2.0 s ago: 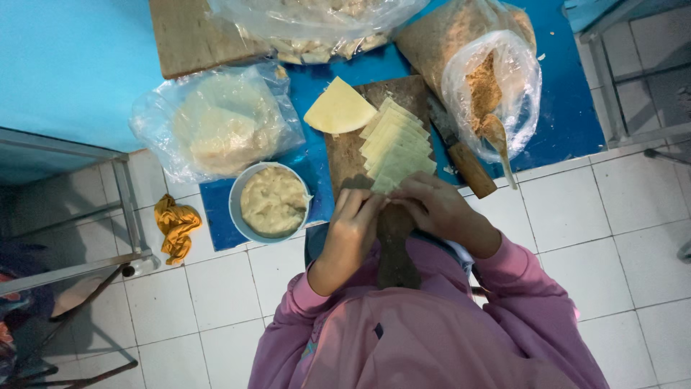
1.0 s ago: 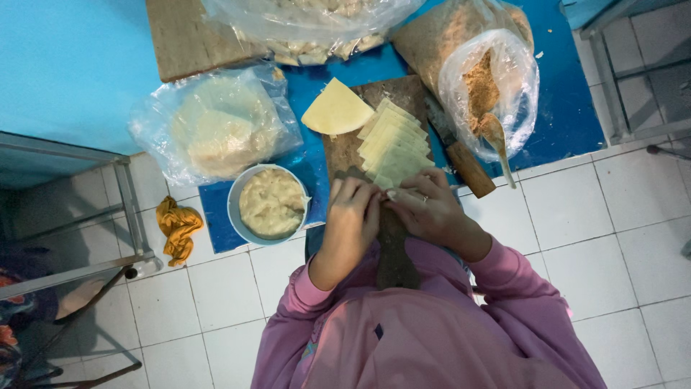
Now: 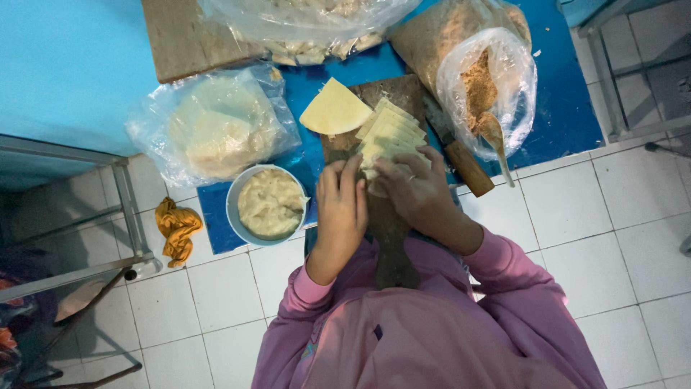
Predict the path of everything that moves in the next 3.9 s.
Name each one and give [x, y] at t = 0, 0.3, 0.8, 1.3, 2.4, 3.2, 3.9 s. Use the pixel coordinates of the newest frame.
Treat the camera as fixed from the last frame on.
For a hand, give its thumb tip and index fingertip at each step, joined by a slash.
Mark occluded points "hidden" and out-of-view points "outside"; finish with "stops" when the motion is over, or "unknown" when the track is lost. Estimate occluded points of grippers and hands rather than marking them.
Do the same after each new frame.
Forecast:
pale plastic spoon: [497, 146] [497, 146] [497, 146] [497, 146] [490, 139] [506, 115] [501, 119]
thin pastry wrapper: [375, 183] [385, 171] [411, 174] [401, 164] hidden hidden hidden
thin pastry wrapper: [397, 169] [397, 169] [397, 169] [397, 169] [397, 169] [394, 173] [382, 189]
left hand: [361, 181]/[356, 153] [375, 191]/[366, 159] [387, 208]/[357, 165] [375, 200]/[360, 174] [382, 181]/[368, 173] [374, 182]/[367, 174] [359, 201]/[355, 190]
right hand: [376, 186]/[378, 171] [399, 176]/[418, 134] [415, 188]/[414, 121] [411, 168]/[399, 109] [496, 137]/[515, 117] [517, 120]/[540, 110] [520, 119]/[541, 114]

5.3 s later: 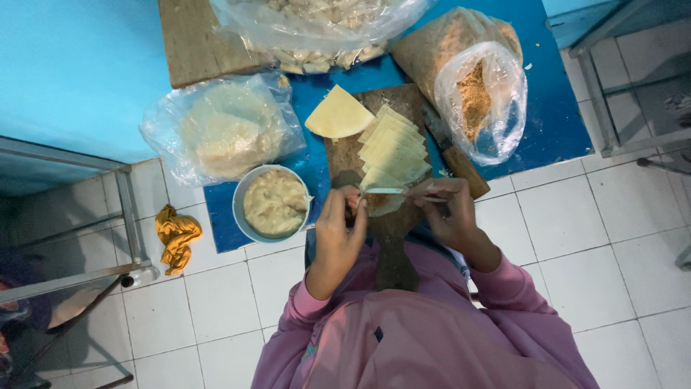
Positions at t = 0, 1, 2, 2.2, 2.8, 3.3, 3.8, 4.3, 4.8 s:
pale plastic spoon: [402, 192] [485, 139] stops
thin pastry wrapper: [381, 199] [387, 196] [378, 189] [377, 187] [377, 186] [377, 184] [376, 184] [375, 177] [372, 173]
left hand: [361, 202]/[355, 195] [373, 211]/[373, 200] [378, 214]/[377, 198] [379, 218]/[379, 199] [366, 211]/[374, 194] [373, 211]/[375, 198] [367, 208]/[374, 192] [369, 192]/[373, 185] [367, 181]/[367, 169]
right hand: [420, 198]/[432, 188] [408, 197]/[416, 176] [394, 218]/[398, 192] [399, 217]/[390, 199] [389, 205]/[390, 185] [389, 204]/[385, 189] [389, 196]/[391, 177] [384, 195]/[381, 180] [397, 188]/[379, 169]

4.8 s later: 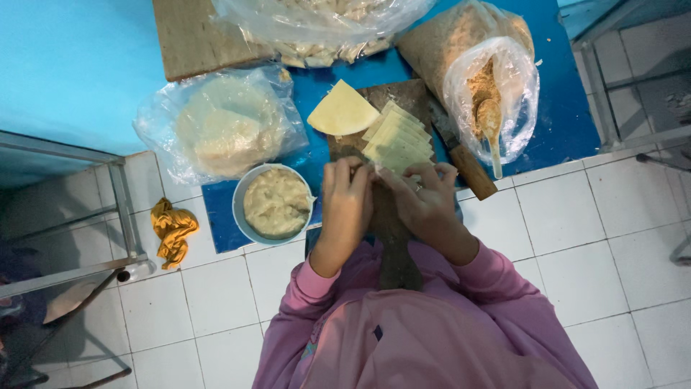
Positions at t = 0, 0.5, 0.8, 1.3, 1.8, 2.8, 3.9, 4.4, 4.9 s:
pale plastic spoon: [492, 137] [492, 137] [492, 137] [489, 134] [486, 131] [507, 121] [402, 185] [453, 160] [493, 137]
thin pastry wrapper: [375, 171] [379, 172] [389, 184] hidden hidden hidden hidden hidden hidden
thin pastry wrapper: [404, 159] [404, 159] [404, 159] [404, 159] [404, 159] [385, 191] stops
left hand: [369, 178]/[369, 167] [381, 184]/[371, 155] [388, 193]/[365, 155] [379, 181]/[365, 155] [377, 174]/[371, 171] [362, 204]/[354, 194] [359, 198]/[354, 190] [364, 199]/[358, 194] [366, 201]/[369, 195]
right hand: [400, 186]/[382, 167] [396, 179]/[411, 131] [398, 193]/[396, 127] [460, 75]/[505, 16] [487, 148]/[507, 126] [536, 123]/[559, 112] [433, 189]/[444, 184] [484, 165]/[509, 154] [436, 178]/[463, 154]

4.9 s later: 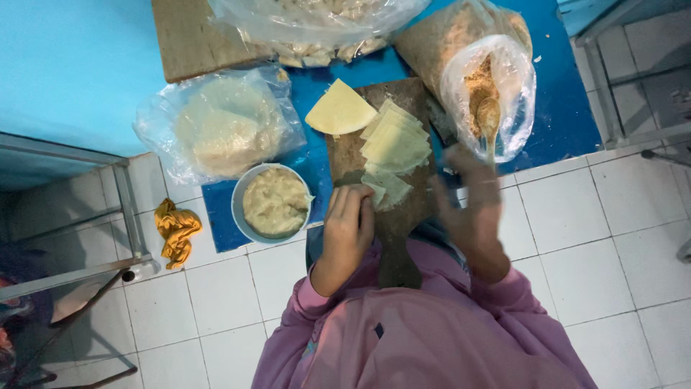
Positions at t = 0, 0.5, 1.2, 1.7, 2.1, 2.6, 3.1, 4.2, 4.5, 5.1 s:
thin pastry wrapper: [385, 190] [383, 188] [378, 182] [378, 182] [377, 182] [377, 182] [374, 180] [371, 158] [377, 171] hidden
left hand: [366, 200]/[369, 194] [372, 204]/[373, 191] [374, 204]/[374, 191] [376, 208]/[377, 192] [369, 198]/[371, 187] [372, 204]/[371, 190] [363, 191]/[370, 176] [363, 170]/[356, 146] [385, 179]/[364, 149] [384, 168]/[366, 142]
right hand: [435, 176]/[462, 152] [402, 195]/[411, 166] [392, 210]/[394, 188] [392, 199]/[395, 177] [390, 193]/[390, 173] [389, 200]/[385, 184] [389, 183]/[381, 166] [385, 164]/[386, 127] [391, 181]/[384, 134] [462, 85]/[490, 37]

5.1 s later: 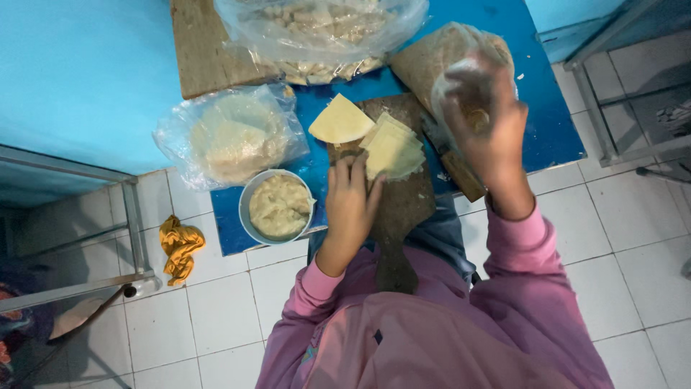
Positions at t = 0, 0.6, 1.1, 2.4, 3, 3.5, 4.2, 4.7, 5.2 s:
pale plastic spoon: [480, 144] [478, 144] [495, 124] [405, 191] [402, 196] [491, 146] [480, 140] stops
thin pastry wrapper: [396, 158] [396, 158] [393, 165] [382, 196] [382, 199] [383, 197] [387, 200] [381, 196] [380, 197]
small stack of pastry wrappers: [391, 143] [391, 143] [391, 149] [378, 175] stops
left hand: [382, 178]/[366, 154] [378, 167]/[363, 149] [369, 167]/[368, 159] [363, 203]/[354, 203] [363, 202]/[356, 202] [367, 204]/[363, 202] [374, 211]/[376, 197] [374, 211]/[375, 194] [380, 222]/[378, 202]
right hand: [453, 100]/[475, 56] [477, 160]/[492, 138] [510, 128]/[518, 125] [427, 195]/[446, 180] [429, 202]/[442, 196] [521, 156]/[548, 155] [405, 199]/[410, 171] [387, 208]/[395, 188] [393, 214]/[388, 196]

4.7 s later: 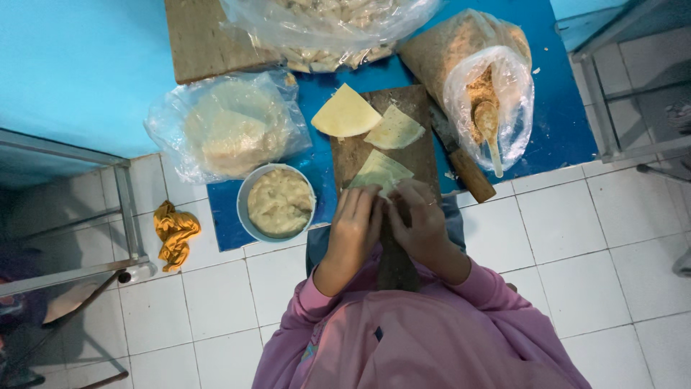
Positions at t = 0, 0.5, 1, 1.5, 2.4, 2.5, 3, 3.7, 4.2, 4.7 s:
thin pastry wrapper: [385, 193] [384, 194] [381, 192] [380, 188] [377, 180] [376, 178] [373, 161] [383, 190] [418, 26] hidden
left hand: [376, 206]/[377, 189] [382, 218]/[380, 198] [370, 207]/[378, 192] [375, 210]/[377, 192] [367, 193]/[374, 183] [369, 190]/[374, 180] [365, 178]/[367, 163] [392, 198]/[371, 161] [374, 201]/[364, 177] [372, 194]/[356, 178]
right hand: [389, 203]/[399, 184] [395, 209]/[391, 192] [389, 201]/[394, 180] [391, 193]/[386, 181] [394, 185]/[380, 166] [391, 190]/[378, 168] [389, 184]/[376, 156] [398, 195]/[389, 149] [451, 67]/outside [491, 143]/[517, 123]

